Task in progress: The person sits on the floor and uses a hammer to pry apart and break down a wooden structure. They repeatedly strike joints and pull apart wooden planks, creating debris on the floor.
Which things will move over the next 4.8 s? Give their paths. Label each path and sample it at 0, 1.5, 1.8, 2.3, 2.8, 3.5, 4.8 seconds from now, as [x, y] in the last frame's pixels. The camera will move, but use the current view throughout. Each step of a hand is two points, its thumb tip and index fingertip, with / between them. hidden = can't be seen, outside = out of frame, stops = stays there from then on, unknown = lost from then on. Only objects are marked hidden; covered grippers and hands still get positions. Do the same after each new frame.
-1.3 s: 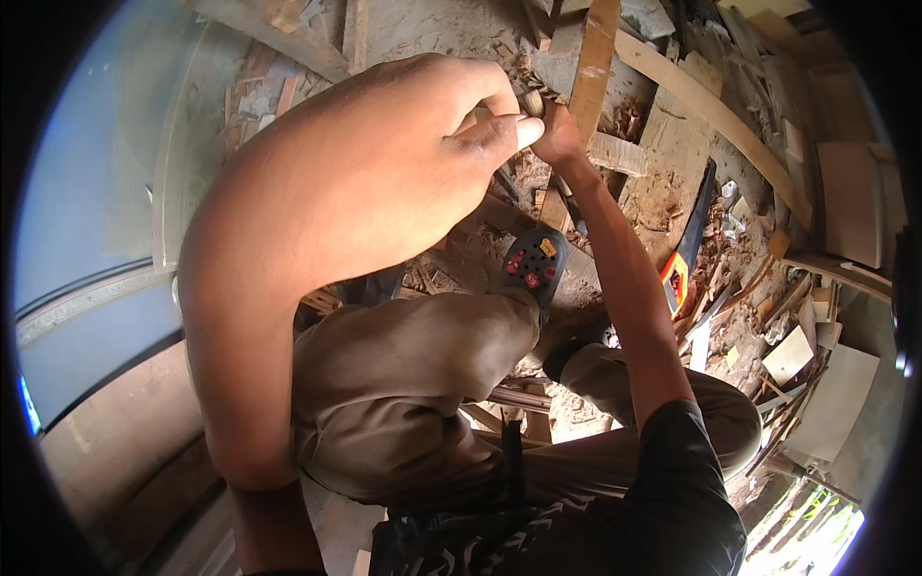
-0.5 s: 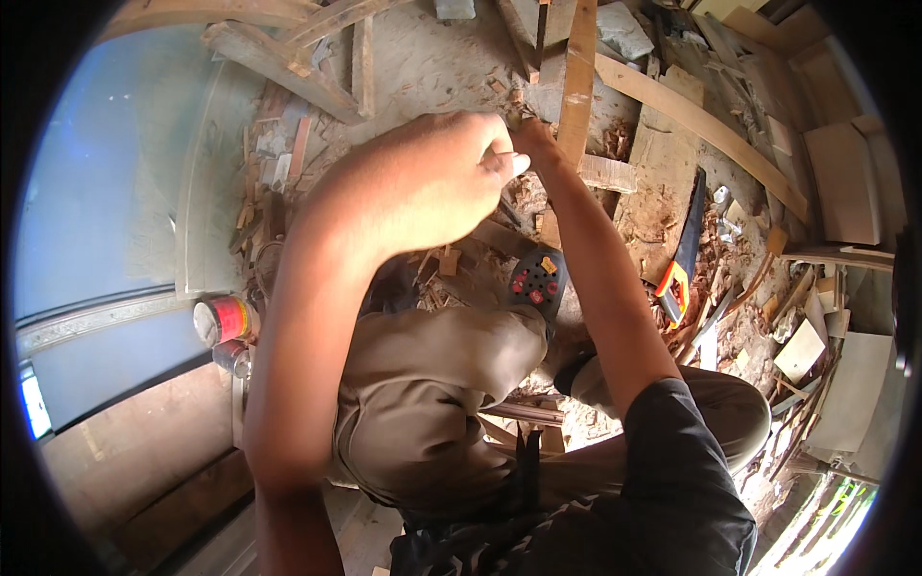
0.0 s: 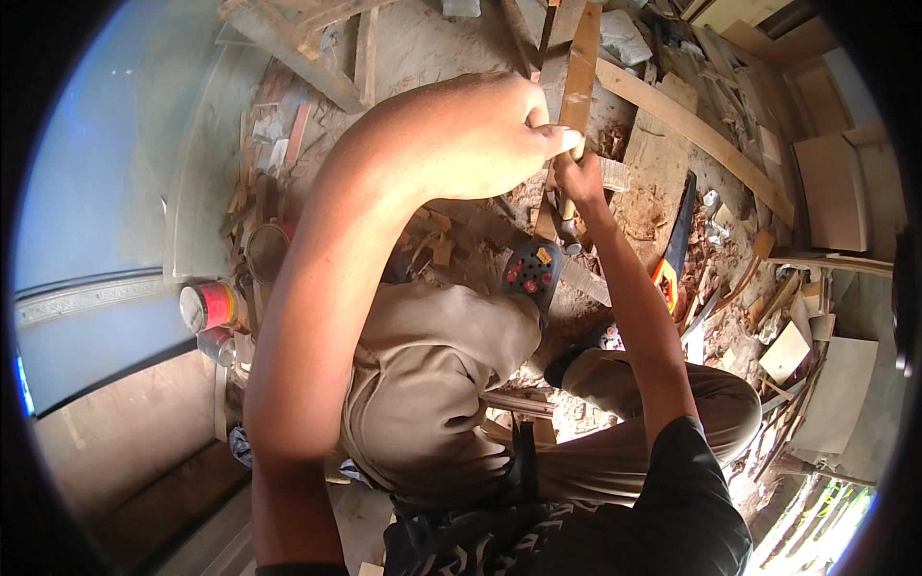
claw hammer with wooden handle: [571, 194] [541, 184] [568, 198] [568, 213] [563, 196] [544, 170] [525, 191]
left hand: [560, 150]/[520, 150] [515, 153]/[483, 152] [590, 149]/[545, 149] [607, 164]/[556, 158] [550, 121]/[521, 123] [559, 165]/[562, 182] [545, 161]/[540, 166]
right hand: [554, 140]/[554, 159] [494, 129]/[506, 130] [542, 138]/[548, 143] [543, 146]/[547, 138] [520, 129]/[526, 139] [505, 128]/[520, 146] [483, 125]/[501, 112]

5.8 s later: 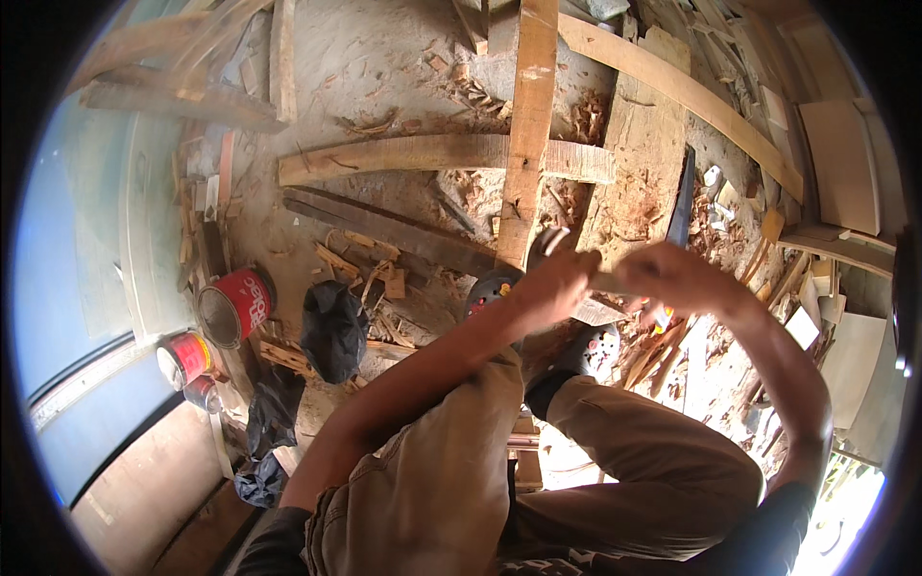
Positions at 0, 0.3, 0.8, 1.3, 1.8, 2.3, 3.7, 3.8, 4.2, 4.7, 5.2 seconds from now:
claw hammer with wooden handle: [602, 281] [599, 318] [576, 290] [573, 281] [589, 288] [582, 234] [584, 232] [592, 255] [586, 264] [565, 228] [579, 247]
left hand: [588, 286]/[594, 269] [583, 313]/[597, 298] [490, 186]/[494, 179] [495, 227]/[499, 200] [497, 236]/[499, 207] stops
right hand: [611, 275]/[623, 293] [599, 341]/[605, 341] [578, 305]/[586, 285] [591, 286]/[597, 270] [585, 242]/[593, 243] [591, 221]/[596, 221] [596, 222]/[599, 219] [601, 228]/[603, 222] [594, 233]/[592, 227] [594, 219]/[602, 219] [594, 216]/[596, 216]

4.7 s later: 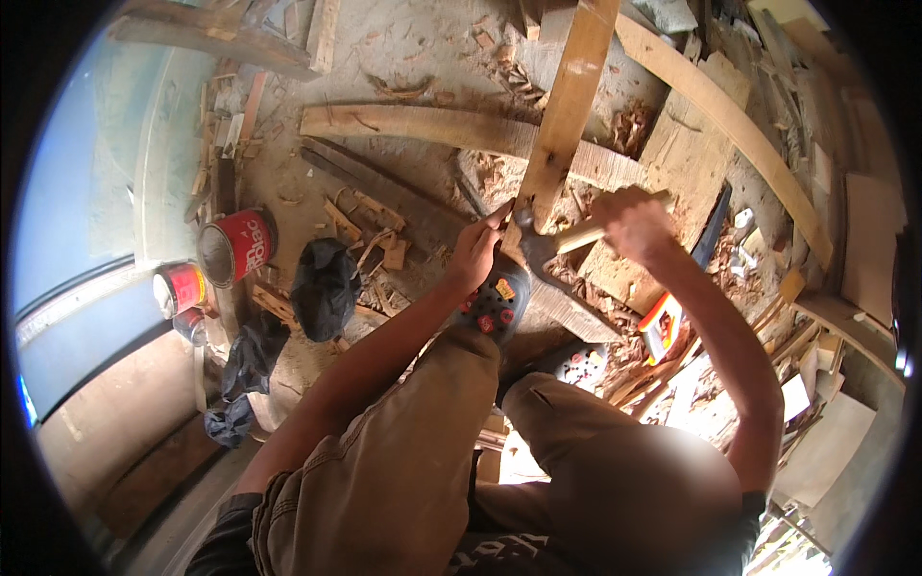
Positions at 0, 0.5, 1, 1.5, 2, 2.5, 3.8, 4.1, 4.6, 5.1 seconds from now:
claw hammer with wooden handle: [576, 236] [586, 259] [592, 257] [598, 262] [621, 251] [621, 241] [604, 287] [596, 285] [566, 278] [599, 269]
left hand: [496, 226]/[512, 205] [497, 226]/[511, 204] [499, 225]/[512, 206] [500, 226]/[514, 206] [503, 229]/[509, 205] [508, 226]/[509, 223] [500, 222]/[500, 233] [507, 222]/[505, 229] stops
right hand: [608, 234]/[616, 236] [609, 230]/[611, 231] [612, 228]/[612, 225] [621, 239]/[626, 238] [643, 223]/[645, 223] [644, 215]/[641, 206] [632, 286]/[633, 274] [585, 312]/[592, 293] [559, 304]/[564, 289] [577, 298]/[568, 298]

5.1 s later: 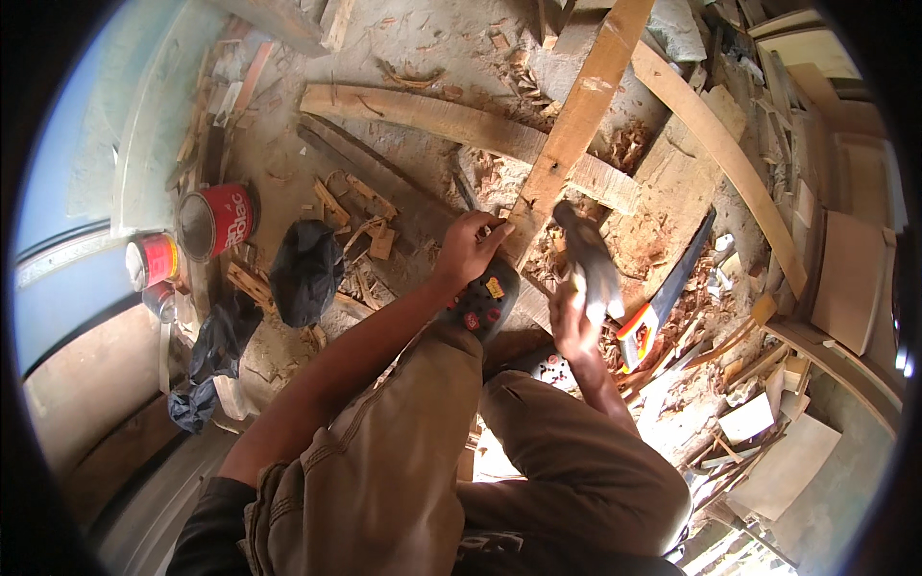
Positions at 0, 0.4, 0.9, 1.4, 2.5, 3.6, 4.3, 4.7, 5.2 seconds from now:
claw hammer with wooden handle: [588, 274] [538, 294] [615, 348] [554, 288] [599, 372] [588, 270] [501, 308] [506, 290] [526, 245]
left hand: [506, 229]/[499, 226] [503, 229]/[497, 226] [506, 229]/[499, 228] [505, 228]/[499, 226] [508, 229]/[500, 225] [487, 218]/[491, 218] [483, 217]/[486, 215] [479, 219]/[482, 212] [477, 224]/[484, 203]
right hand: [566, 300]/[554, 300] [531, 309]/[535, 295] [574, 344]/[560, 329] [537, 309]/[540, 297] [552, 323]/[553, 320] [569, 293]/[571, 269] [517, 321]/[524, 307] [515, 312]/[534, 289] [522, 288]/[534, 265]

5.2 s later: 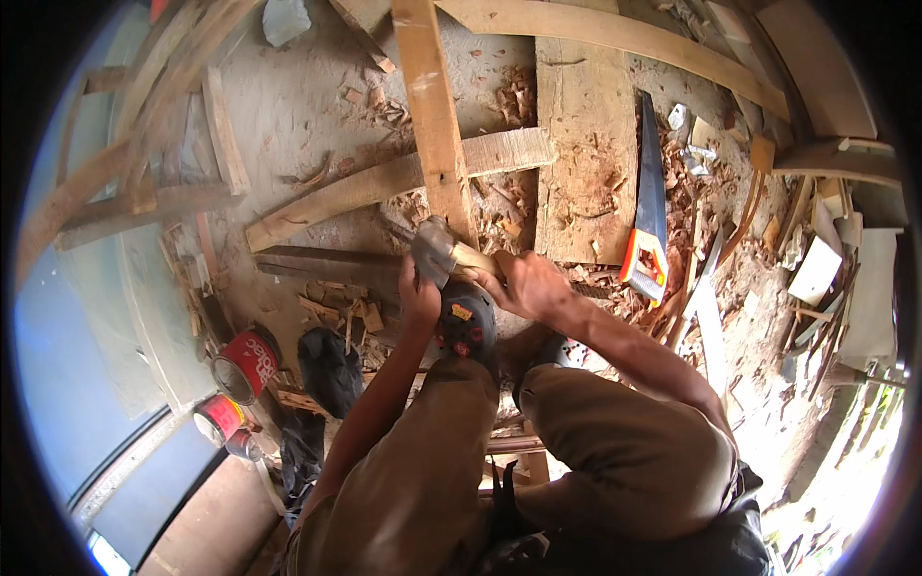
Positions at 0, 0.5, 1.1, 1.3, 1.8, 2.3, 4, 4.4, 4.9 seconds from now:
claw hammer with wooden handle: [467, 258] [543, 260] hidden hidden hidden hidden [474, 297] [476, 271] [461, 294]
long straight wooden plank with nails: [435, 122] [435, 122] [463, 101] [476, 102] [444, 106] [436, 125] [402, 225] stops
left hand: [426, 263]/[421, 241] [439, 198]/[408, 189] [477, 177]/[445, 141] [480, 182]/[486, 150] [433, 128]/[454, 136] [475, 177]/[449, 156] [314, 422]/[293, 317] [276, 375]/[263, 268] [286, 360]/[263, 251]
right hand: [487, 297]/[486, 271] [545, 289]/[561, 297] [639, 421]/[631, 430] [649, 422]/[640, 431] [633, 416]/[634, 422] [644, 428]/[641, 430] [463, 288]/[469, 301] [463, 265]/[471, 282] [445, 284]/[451, 292]

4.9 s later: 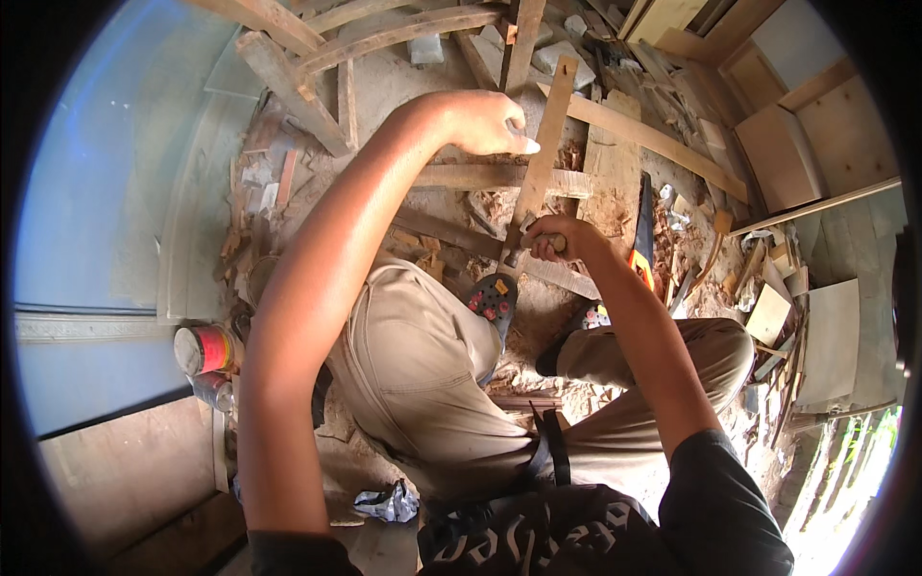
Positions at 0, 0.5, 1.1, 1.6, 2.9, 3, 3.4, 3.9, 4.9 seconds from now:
claw hammer with wooden handle: [536, 245] [538, 238] [543, 243] [535, 242] [562, 266] [552, 264] [556, 266] [555, 271] [531, 259]
left hand: [535, 151]/[512, 124] [532, 133]/[511, 107] [536, 127]/[512, 103] [490, 134]/[489, 152] [549, 239]/[552, 250] [538, 239]/[538, 251] [542, 240]/[537, 254] [538, 239]/[535, 257] [533, 235]/[548, 244]
right hand: [528, 235]/[529, 243] [534, 238]/[536, 244] [527, 234]/[534, 239] [521, 229]/[523, 231] [546, 251]/[550, 251] [534, 247]/[537, 247] [540, 248]/[540, 246] [539, 252]/[545, 250] [523, 242]/[526, 239]

